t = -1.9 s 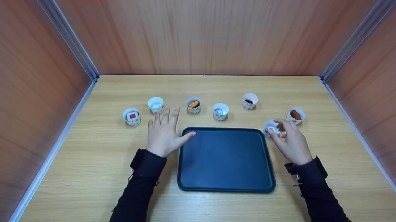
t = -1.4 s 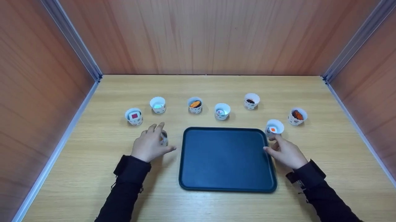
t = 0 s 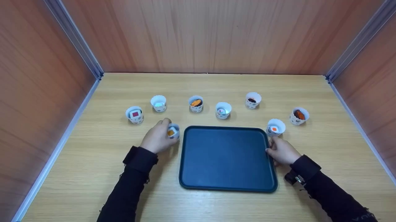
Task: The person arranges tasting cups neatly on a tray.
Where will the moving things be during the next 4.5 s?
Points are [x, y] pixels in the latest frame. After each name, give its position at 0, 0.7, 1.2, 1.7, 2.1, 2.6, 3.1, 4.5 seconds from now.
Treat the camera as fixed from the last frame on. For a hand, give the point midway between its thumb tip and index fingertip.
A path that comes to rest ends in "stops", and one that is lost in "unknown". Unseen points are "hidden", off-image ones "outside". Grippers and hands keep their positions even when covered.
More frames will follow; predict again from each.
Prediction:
paper cup with yellow-centered square sushi: [173, 132] [201, 134] stops
paper cup with red-centered square sushi: [135, 115] [135, 115] [135, 115] [135, 115] [135, 115] [136, 113] [137, 116] [222, 131]
left hand: [172, 132] [199, 133] [200, 132] [161, 106] [135, 106] [134, 110] [135, 115] [221, 130]

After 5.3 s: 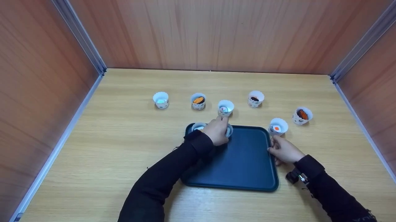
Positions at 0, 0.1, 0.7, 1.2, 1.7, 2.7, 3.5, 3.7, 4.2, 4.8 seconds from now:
paper cup with green-centered sushi: [161, 100] [161, 100] [161, 100] [161, 100] [161, 100] [175, 106] [235, 131] [246, 134] stops
left hand: [225, 131] [225, 130] [213, 106] [179, 90] [163, 94] [174, 105] [234, 131] [244, 135] stops

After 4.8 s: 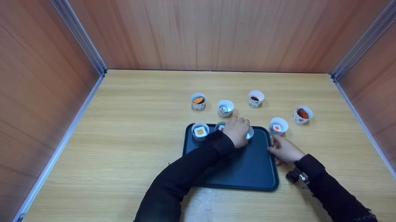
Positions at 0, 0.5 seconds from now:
left hand: [244, 133] [242, 116]

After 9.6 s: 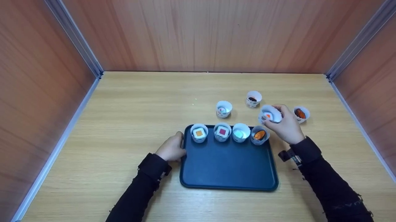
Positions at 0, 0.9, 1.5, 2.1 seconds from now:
paper cup with orange-dotted white sushi: [270, 115] [199, 156] stops
right hand: [265, 114] [194, 157] [193, 157] [231, 122]

